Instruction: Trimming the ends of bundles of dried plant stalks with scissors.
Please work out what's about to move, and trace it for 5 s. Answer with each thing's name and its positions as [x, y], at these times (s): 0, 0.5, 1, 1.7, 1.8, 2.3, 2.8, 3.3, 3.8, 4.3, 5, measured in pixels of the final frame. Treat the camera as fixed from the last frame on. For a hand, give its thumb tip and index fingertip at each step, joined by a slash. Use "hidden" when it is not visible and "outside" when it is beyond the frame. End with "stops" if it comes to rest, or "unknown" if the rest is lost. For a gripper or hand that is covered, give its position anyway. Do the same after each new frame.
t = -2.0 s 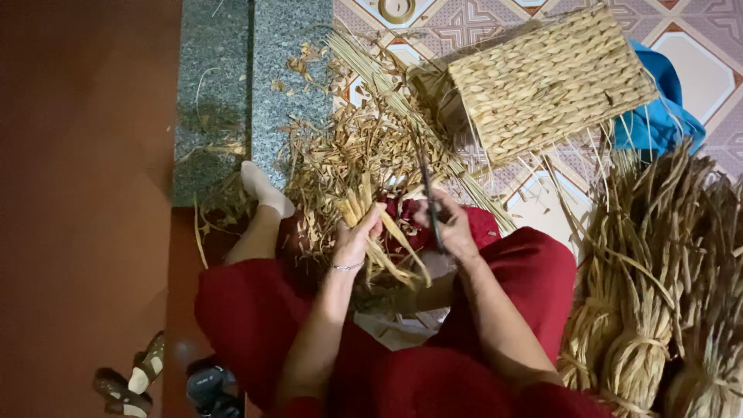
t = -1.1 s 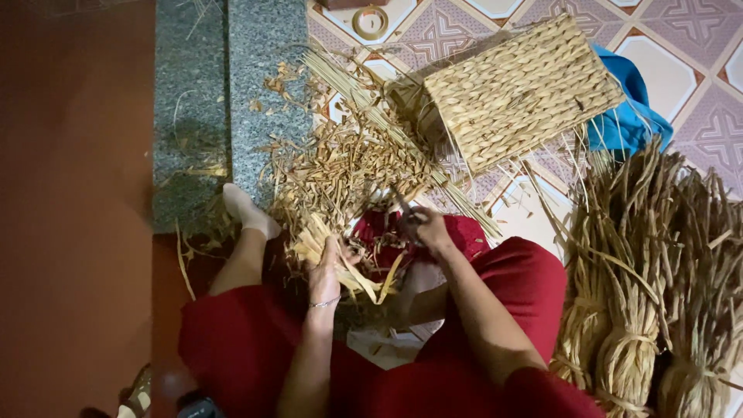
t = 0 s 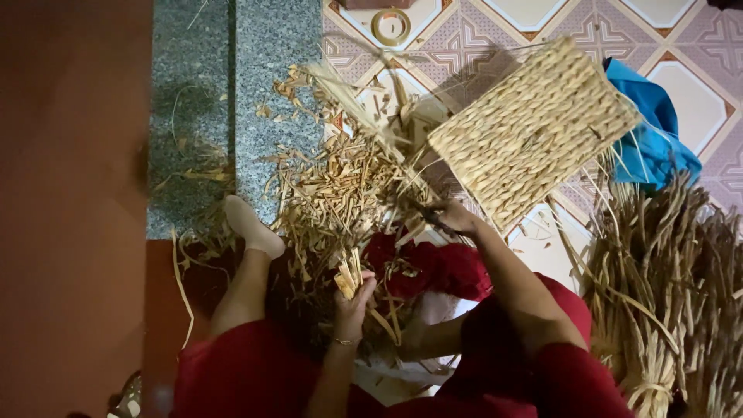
black scissors: [427, 212] [450, 202] [514, 198] [431, 179] [435, 161] [428, 163] [426, 164] [447, 246] [456, 299] [459, 287] [423, 302]
handful of dried stalks: [354, 286] [355, 286] [360, 282] [349, 285] [351, 282] [354, 285] [352, 284] [343, 265] [366, 266] [372, 273] [377, 284]
woven rectangular basket: [532, 134] [537, 133] [603, 124] [575, 136] stops
single long dried stalk: [397, 87] [397, 87] [397, 87] [397, 87] [397, 87] [397, 87] [400, 96] [350, 273] [384, 342] [377, 367] hidden
left hand: [373, 281]/[370, 275] [375, 280]/[373, 274] [378, 275]/[378, 272] [367, 277]/[368, 272] [367, 277]/[369, 276] [370, 280]/[371, 279] [369, 277]/[369, 278] [352, 254]/[341, 234] [382, 252]/[382, 242] [384, 259]/[382, 250] [388, 270]/[385, 256]
right hand: [426, 216]/[422, 207] [447, 208]/[451, 201] [503, 208]/[516, 199] [424, 188]/[434, 183] [422, 177]/[438, 174] [418, 174]/[442, 176] [422, 177]/[435, 177] [468, 247]/[451, 251] [509, 316]/[445, 301] [469, 331]/[463, 287] [429, 342]/[425, 289]

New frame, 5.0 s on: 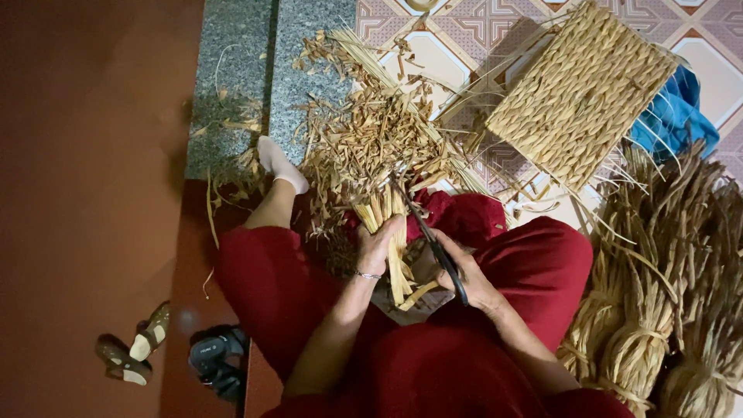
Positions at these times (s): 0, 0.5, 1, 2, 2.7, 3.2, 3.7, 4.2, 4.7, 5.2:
black scissors: [431, 240] [422, 243] [416, 244] [426, 223] [404, 286] [398, 280] [397, 277] [415, 223] [454, 211] [449, 237]
handful of dried stalks: [388, 236] [392, 241] [387, 240] [277, 193] [285, 136] [290, 114] [293, 111] [222, 119] [341, 198] [357, 215]
red cloth: [450, 217] [450, 217] [450, 217] [446, 206] [424, 185] stops
left hand: [398, 221]/[396, 211] [402, 224]/[399, 215] [396, 228]/[391, 221] [284, 178]/[287, 181] [284, 121]/[289, 118] [294, 105]/[291, 101] [302, 94]/[297, 89] [228, 88]/[223, 94] [355, 206]/[346, 195] [369, 219]/[365, 218]
right hand: [435, 274]/[433, 230] [420, 265]/[425, 236] [414, 260]/[415, 243] [422, 235]/[433, 228] [412, 288]/[403, 276] [397, 284]/[401, 274] [401, 285]/[407, 273] [418, 238]/[419, 228] [451, 217]/[458, 209] [455, 247]/[459, 238]

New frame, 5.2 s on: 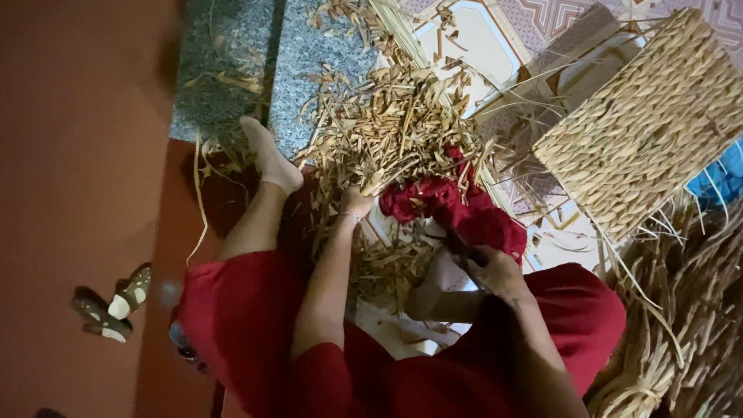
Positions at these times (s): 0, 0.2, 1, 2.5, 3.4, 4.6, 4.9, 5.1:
black scissors: [461, 246] [455, 251] [491, 179] [517, 186] [501, 168] [538, 162] [527, 169] [521, 165]
handful of dried stalks: [362, 188] [364, 192] [405, 227] [344, 182] [379, 160] [421, 115] [371, 67] [334, 48]
left hand: [375, 196]/[370, 191] [370, 203]/[364, 184] [423, 237]/[426, 227] [351, 176]/[348, 183] [388, 160]/[381, 163] [460, 72]/[451, 59] outside outside
right hand: [466, 260]/[472, 248] [460, 266]/[461, 253] [456, 207]/[468, 191] [496, 204]/[498, 203] [486, 188]/[486, 178] [502, 183]/[515, 168] [514, 180]/[524, 167] [512, 182]/[517, 163]

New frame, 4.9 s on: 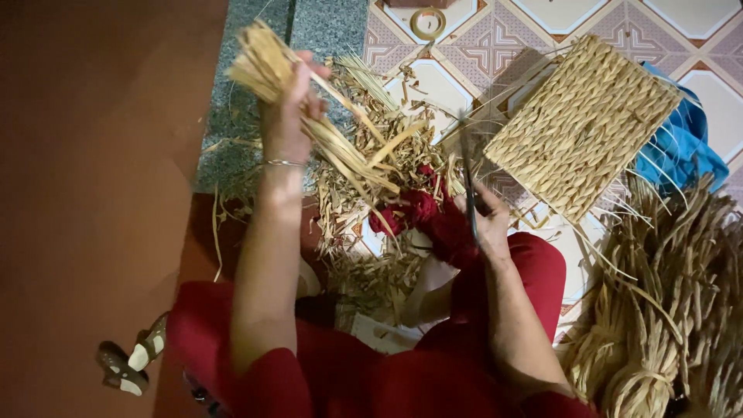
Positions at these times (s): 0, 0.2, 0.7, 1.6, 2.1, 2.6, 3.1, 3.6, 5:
black scissors: [469, 188] [467, 189] [448, 202] [445, 198] [454, 215] [440, 198] [437, 186] [429, 211] [471, 194]
handful of dried stalks: [308, 114] [282, 105] [252, 85] [245, 72] [265, 25] [328, 18] [358, 20] [361, 23] [321, 56]
left hand: [303, 68]/[312, 61] [264, 49]/[269, 35] [213, 16]/outside outside outside outside outside outside outside
right hand: [459, 198]/[468, 188] [461, 202]/[466, 189] [439, 220]/[465, 184] [433, 208]/[445, 186] [446, 238]/[456, 202] [430, 221]/[449, 184] [426, 196]/[450, 162] [424, 226]/[431, 202] [469, 224]/[481, 177]

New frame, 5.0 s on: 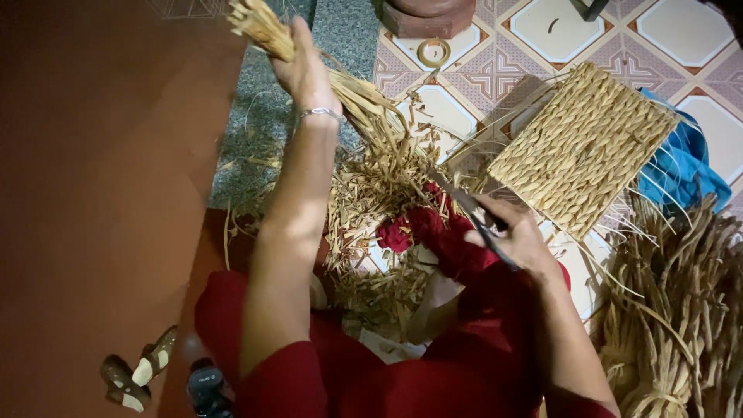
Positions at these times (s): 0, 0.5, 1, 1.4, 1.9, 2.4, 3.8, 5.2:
black scissors: [470, 209] [437, 207] [443, 203] [438, 223] [449, 192] [452, 215] [490, 241] [528, 191]
handful of dried stalks: [331, 81] [352, 83] [359, 89] [355, 88] [373, 98] [374, 102] [368, 116] [329, 160]
left hand: [296, 22]/[297, 26] [339, 33]/[326, 37] [347, 38]/[313, 42] [349, 43]/[319, 44] [366, 52]/[346, 56] [368, 57]/[353, 59] [382, 67]/[383, 81] [328, 155]/[332, 155]
right hand: [468, 237]/[479, 193] [439, 240]/[449, 194] [443, 235]/[456, 191] [443, 254]/[449, 208] [451, 223]/[465, 176] [451, 237]/[452, 203] [480, 252]/[480, 231] [517, 200]/[534, 203]

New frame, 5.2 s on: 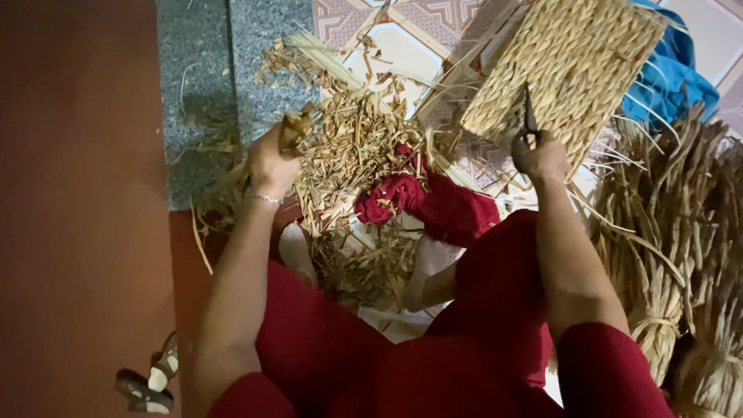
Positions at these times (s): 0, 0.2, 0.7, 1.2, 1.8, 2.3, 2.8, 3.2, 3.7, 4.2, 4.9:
black scissors: [528, 125] [530, 122] [526, 136] [529, 139] [531, 136] [524, 134] [530, 135] [532, 135] [538, 137] [532, 137] [472, 128]
handful of dried stalks: [295, 137] [287, 128] [278, 116] [265, 100] [216, 130] [186, 141] [285, 200] [328, 261] [318, 214] [314, 198] [335, 179]
left hand: [292, 132]/[297, 130] [294, 126]/[291, 135] [301, 113]/[296, 125] [283, 100]/[279, 106] [227, 111]/[230, 111] [203, 123]/[203, 123] [330, 204]/[338, 202] [380, 245]/[376, 243] [330, 199]/[322, 188] [321, 188]/[316, 187] [347, 169]/[341, 156]
right hand: [516, 139]/[536, 138] [522, 132]/[540, 125] [516, 149]/[538, 140] [520, 157]/[539, 145] [524, 153]/[544, 140] [520, 149]/[535, 137] [525, 152]/[543, 138] [529, 157]/[546, 141] [537, 155]/[552, 145] [530, 158]/[547, 143] [458, 162]/[462, 148]

